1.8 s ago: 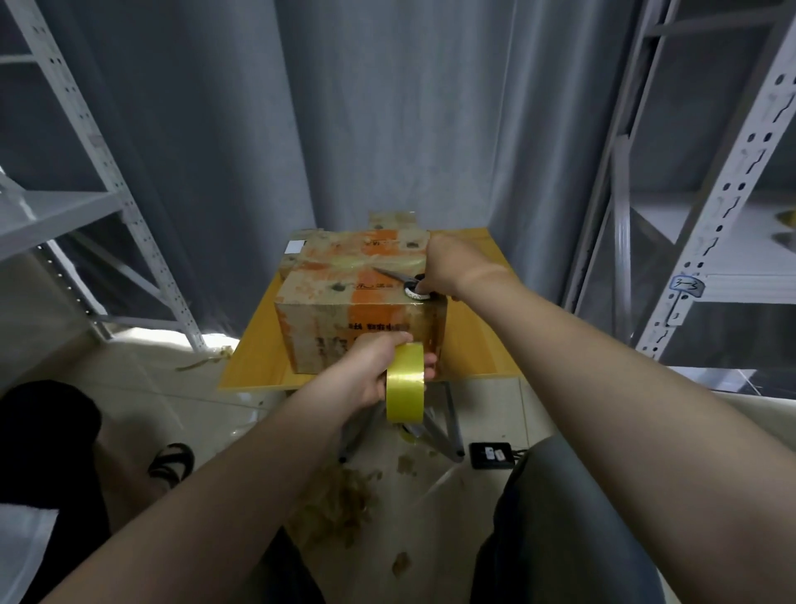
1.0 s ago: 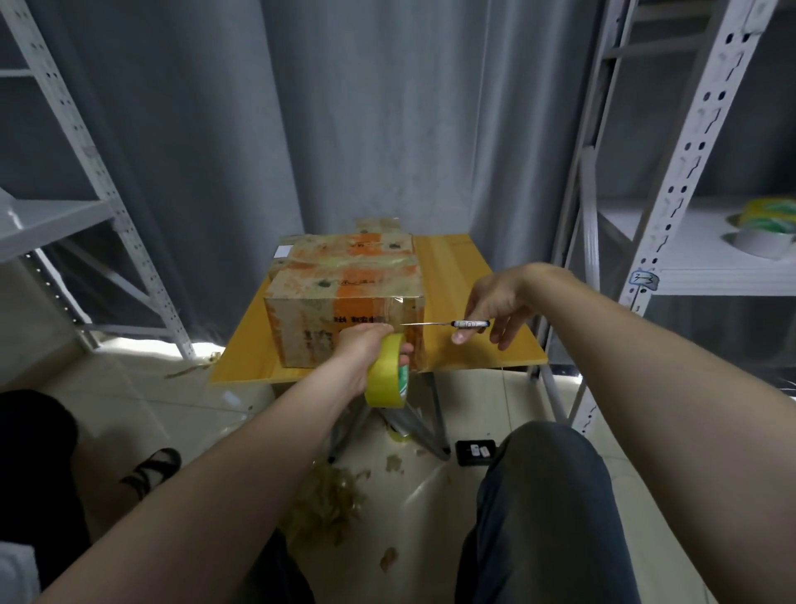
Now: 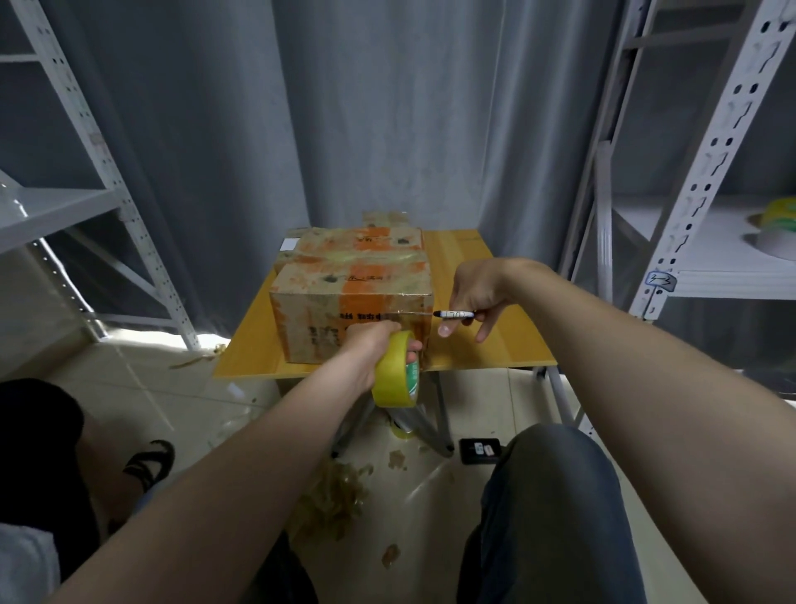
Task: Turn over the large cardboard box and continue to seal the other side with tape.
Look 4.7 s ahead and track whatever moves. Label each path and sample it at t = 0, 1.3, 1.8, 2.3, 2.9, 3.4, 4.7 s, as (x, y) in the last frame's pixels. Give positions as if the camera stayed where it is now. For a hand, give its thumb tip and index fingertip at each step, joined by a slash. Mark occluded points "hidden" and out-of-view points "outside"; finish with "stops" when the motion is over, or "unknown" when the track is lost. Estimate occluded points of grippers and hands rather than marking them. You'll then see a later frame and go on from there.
yellow tape roll: (397, 369) (392, 401) (388, 403) (376, 382) (376, 335) (395, 322) (385, 291)
black-handled scissors: (442, 314) (472, 347) stops
left hand: (398, 328)/(404, 336) (413, 356)/(416, 367) (406, 357)/(415, 366) (397, 343)/(394, 331) (397, 303)/(358, 272) (407, 284)/(390, 267) (398, 229)/(419, 252)
right hand: (441, 336)/(459, 327) (465, 327)/(480, 328) (381, 315)/(374, 271) (383, 274)/(384, 260) (375, 283)/(380, 292) (396, 198)/(401, 205) (402, 215)/(417, 222)

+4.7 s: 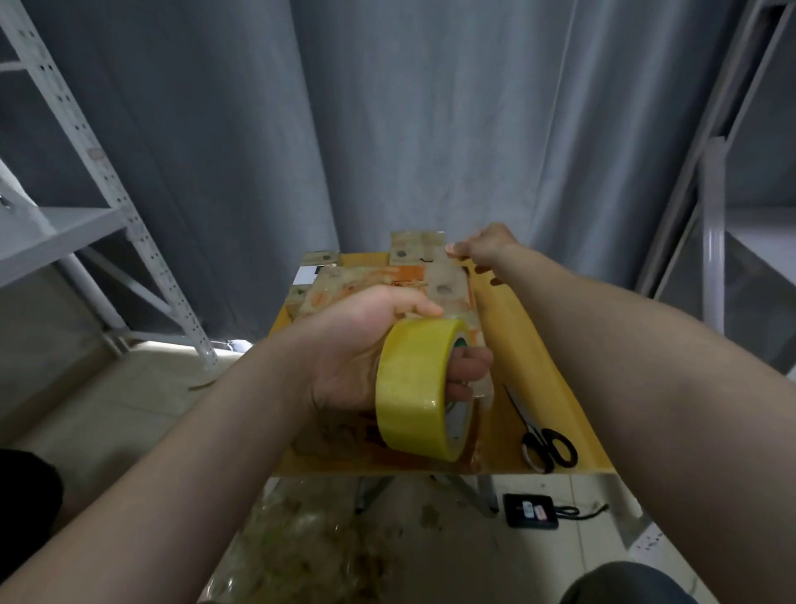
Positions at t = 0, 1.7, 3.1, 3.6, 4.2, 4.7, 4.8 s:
large cardboard box with orange print: (379, 342) (379, 342) (379, 342) (380, 359) (369, 356) (359, 326) (363, 335)
yellow tape roll: hidden (413, 470) outside hidden hidden (492, 511) (507, 372)
left hand: (445, 315)/(479, 354) (468, 369)/(465, 389) (472, 435)/(477, 461) (356, 399)/(300, 427) (306, 360)/(238, 379) (316, 304)/(285, 312) (324, 279)/(304, 305)
right hand: (441, 250)/(460, 257) (419, 265)/(432, 267) (485, 251)/(475, 266) (512, 360)/(493, 363) (521, 359)/(499, 376) (496, 281)/(451, 268) (462, 249)/(449, 251)

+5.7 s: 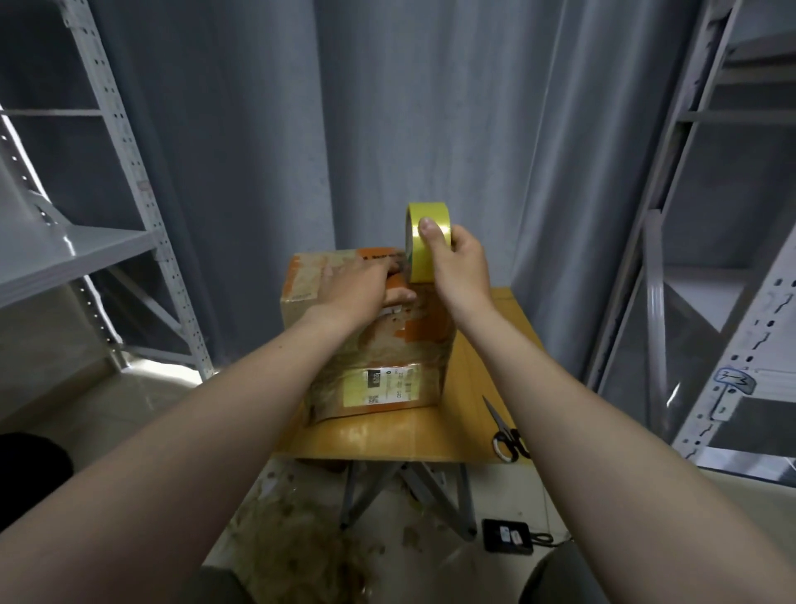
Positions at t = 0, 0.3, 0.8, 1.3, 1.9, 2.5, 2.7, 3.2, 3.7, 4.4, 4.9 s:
large cardboard box with orange print: (371, 333) (372, 333) (373, 333) (373, 332) (373, 332) (372, 325) (363, 327) (365, 334) (357, 356) (361, 360) (361, 362)
yellow tape roll: (428, 242) (441, 266) (439, 337) (426, 390) (425, 395) (425, 395) (425, 395) (425, 395) (410, 301) (407, 300) (413, 317)
left hand: (418, 292)/(404, 267) (415, 291)/(402, 262) (409, 285)/(399, 258) (409, 287)/(399, 258) (380, 280)/(357, 237) (316, 344)/(279, 368) (313, 333)/(277, 362) (332, 337)/(306, 330) (324, 346)/(315, 329) (409, 361)/(398, 341) (412, 364)/(388, 338)
right hand: (423, 222)/(424, 250) (445, 228)/(441, 267) (443, 294)/(441, 335) (430, 342)/(428, 378) (475, 350)/(465, 370) (467, 344)/(441, 372) (463, 348)/(438, 381) (449, 326)/(433, 323) (403, 330)/(411, 320) (400, 310)/(410, 329) (415, 291)/(415, 326)

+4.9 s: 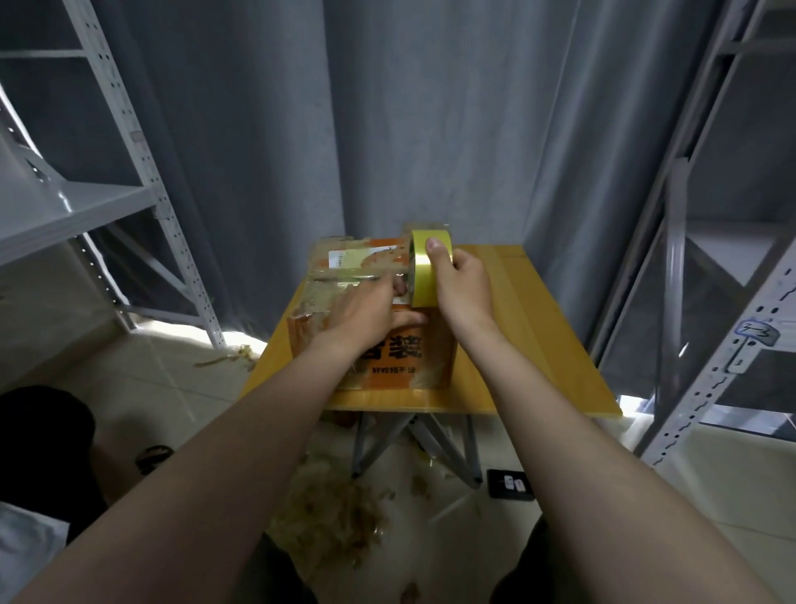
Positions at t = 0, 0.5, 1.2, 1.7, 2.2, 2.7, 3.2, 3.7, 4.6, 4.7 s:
large cardboard box with orange print: (374, 315) (374, 314) (374, 318) (372, 317) (372, 317) (380, 318) (371, 313) (356, 300) (369, 277) (370, 277)
yellow tape roll: (429, 268) (429, 267) (440, 319) (441, 402) (427, 427) (430, 427) (426, 182) stops
left hand: (426, 317)/(401, 291) (414, 313)/(415, 296) (405, 313)/(408, 291) (403, 314)/(405, 289) (403, 314)/(405, 288) (376, 319)/(344, 262) (334, 328)/(293, 334) (308, 279)/(249, 291) (339, 217)/(315, 214) (352, 216)/(323, 213)
right hand: (432, 239)/(431, 277) (425, 253)/(419, 274) (435, 278)/(419, 310) (438, 350)/(424, 379) (417, 375)/(415, 401) (461, 352)/(461, 375) (467, 327)/(435, 354) (475, 287)/(450, 312) (462, 192)/(442, 196) (448, 192)/(438, 187)

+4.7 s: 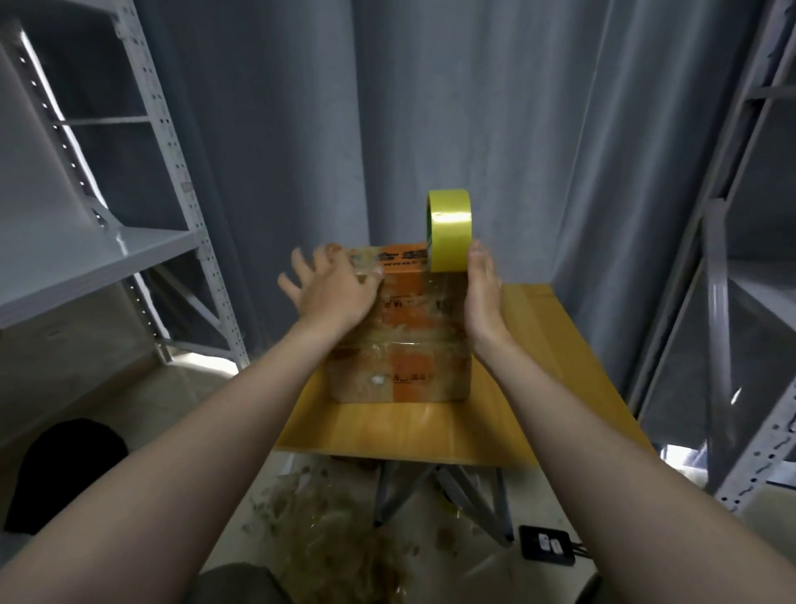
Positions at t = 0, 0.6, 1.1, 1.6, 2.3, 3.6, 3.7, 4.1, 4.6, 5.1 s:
large cardboard box with orange print: (396, 324) (392, 323) (389, 323) (388, 324) (388, 325) (392, 322) (391, 321) (384, 324) (393, 345) (395, 360)
yellow tape roll: (449, 230) (449, 229) (449, 267) (453, 320) (451, 357) (442, 402) (442, 402) (442, 402) (442, 402) (435, 312)
left hand: (379, 265)/(350, 261) (423, 267)/(425, 255) (420, 260)/(422, 251) (423, 264)/(420, 252) (424, 264)/(422, 252) (348, 357)/(323, 354) (354, 360)/(340, 364) (354, 344)/(350, 340) (350, 316)/(347, 326) (435, 375)/(433, 354)
right hand: (473, 243)/(463, 236) (445, 231)/(443, 253) (453, 245)/(440, 273) (454, 297)/(441, 322) (451, 331)/(442, 361) (492, 359)/(469, 374) (488, 359)/(459, 384) (488, 356)/(463, 371) (480, 330)/(447, 336) (437, 318)/(436, 335)

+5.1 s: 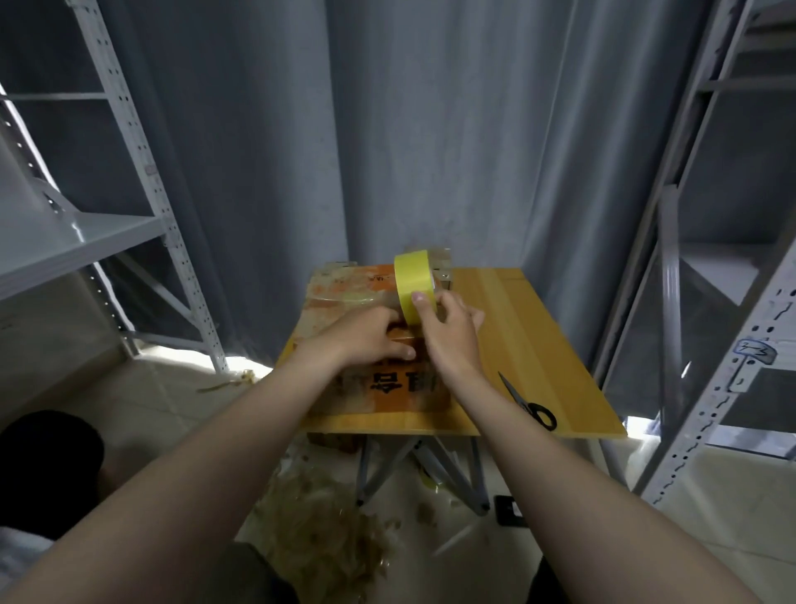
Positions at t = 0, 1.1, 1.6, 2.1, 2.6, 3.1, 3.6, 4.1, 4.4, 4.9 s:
yellow tape roll: (415, 288) (437, 368) (435, 409) (432, 414) (415, 447) (423, 449) (421, 449) (416, 453) stops
black-handled scissors: (529, 406) (529, 406) (529, 406) (529, 406) (529, 406) (529, 406) (518, 401) (519, 406) (508, 386) (487, 430)
left hand: (416, 349)/(413, 330) (410, 337)/(412, 314) (405, 340)/(409, 307) (416, 341)/(409, 310) (412, 351)/(408, 326) (422, 393)/(406, 397) (421, 401)/(425, 403) (425, 402)/(428, 408) (420, 406)/(429, 419) (419, 407)/(421, 409)
right hand: (417, 293)/(416, 311) (440, 334)/(424, 362) (439, 376)/(421, 401) (434, 382)/(419, 408) (418, 408)/(407, 424) (449, 397)/(449, 412) (523, 405)/(533, 416) (520, 413)/(542, 429) (499, 406)/(495, 407) (475, 449)/(485, 434)

